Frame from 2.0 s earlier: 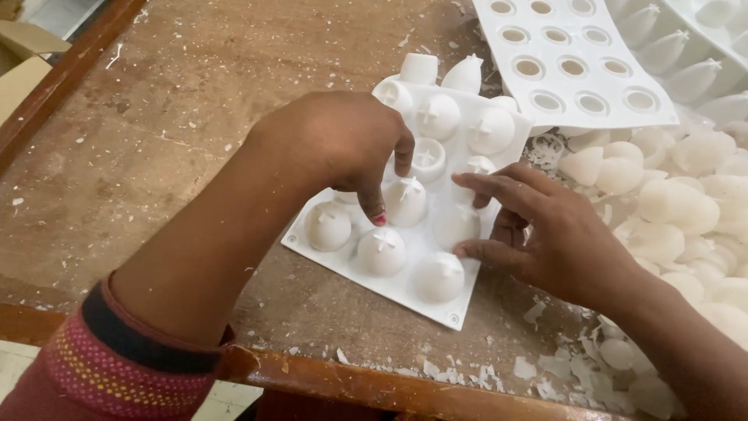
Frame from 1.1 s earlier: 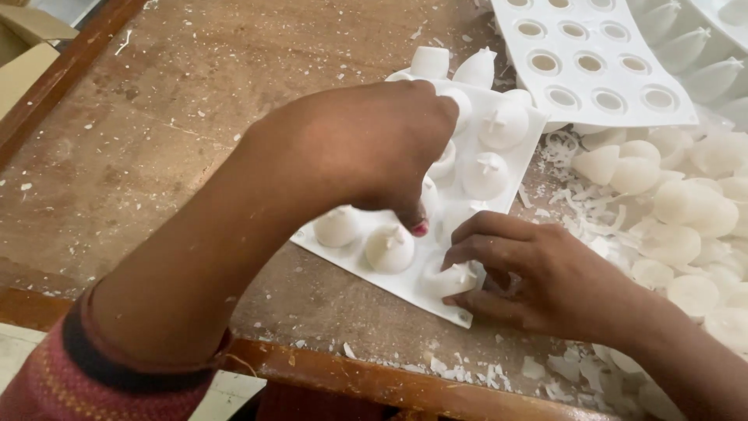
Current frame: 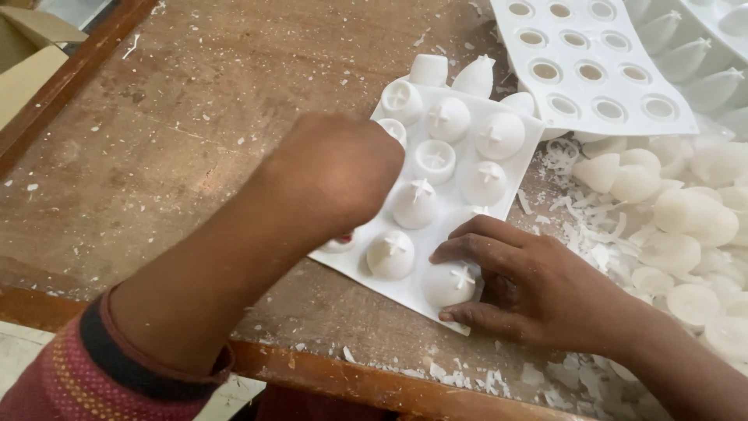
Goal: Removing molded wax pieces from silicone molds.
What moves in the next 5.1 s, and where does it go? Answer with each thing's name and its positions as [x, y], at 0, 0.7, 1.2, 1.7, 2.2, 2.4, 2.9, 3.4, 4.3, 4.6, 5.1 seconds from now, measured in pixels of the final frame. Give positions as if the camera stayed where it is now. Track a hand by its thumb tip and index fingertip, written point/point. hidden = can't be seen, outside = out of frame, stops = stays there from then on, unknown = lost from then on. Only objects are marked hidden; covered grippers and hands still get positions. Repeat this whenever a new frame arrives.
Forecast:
left hand: [361, 181]/[350, 183] [352, 170]/[351, 159] [362, 191]/[360, 167] [388, 85]/[372, 68] [487, 158]/[496, 107] [472, 125]/[469, 107] [425, 165]/[439, 153] [423, 165]/[425, 164] [468, 202]/[461, 164] [457, 194]/[465, 162] [461, 188]/[479, 157]
right hand: [455, 318]/[436, 260] [448, 318]/[431, 259] [451, 317]/[432, 257] [485, 247]/[479, 229] [537, 165]/[523, 151] [521, 176]/[515, 152] [504, 197]/[499, 185] [502, 201]/[500, 188] [493, 203]/[509, 200] [544, 186]/[541, 168] [533, 177]/[549, 194]

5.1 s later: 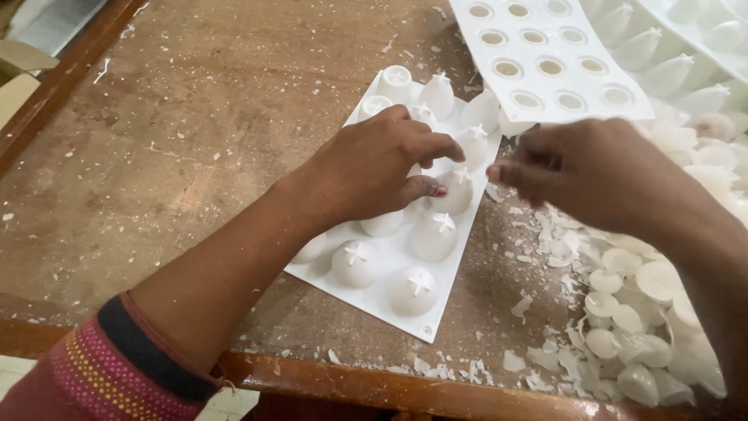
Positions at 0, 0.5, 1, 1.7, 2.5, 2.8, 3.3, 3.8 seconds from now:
white silicone mold with cone-shaped bumps: [390, 196] [388, 201] [349, 216] [385, 220] [423, 213] [420, 229] [416, 227] [422, 222]
left hand: [438, 194]/[452, 162] [440, 215]/[449, 166] [420, 189]/[392, 148] [450, 168]/[418, 158] [480, 165]/[443, 145] [447, 214]/[446, 167] [441, 198]/[422, 163] [463, 148]/[440, 137]
right hand: [506, 178]/[523, 194] [474, 201]/[482, 214] [462, 208]/[475, 212] [471, 195]/[468, 201] [470, 174]/[469, 179] [472, 175]/[479, 177] [472, 177]/[485, 176] [478, 186]/[505, 188]

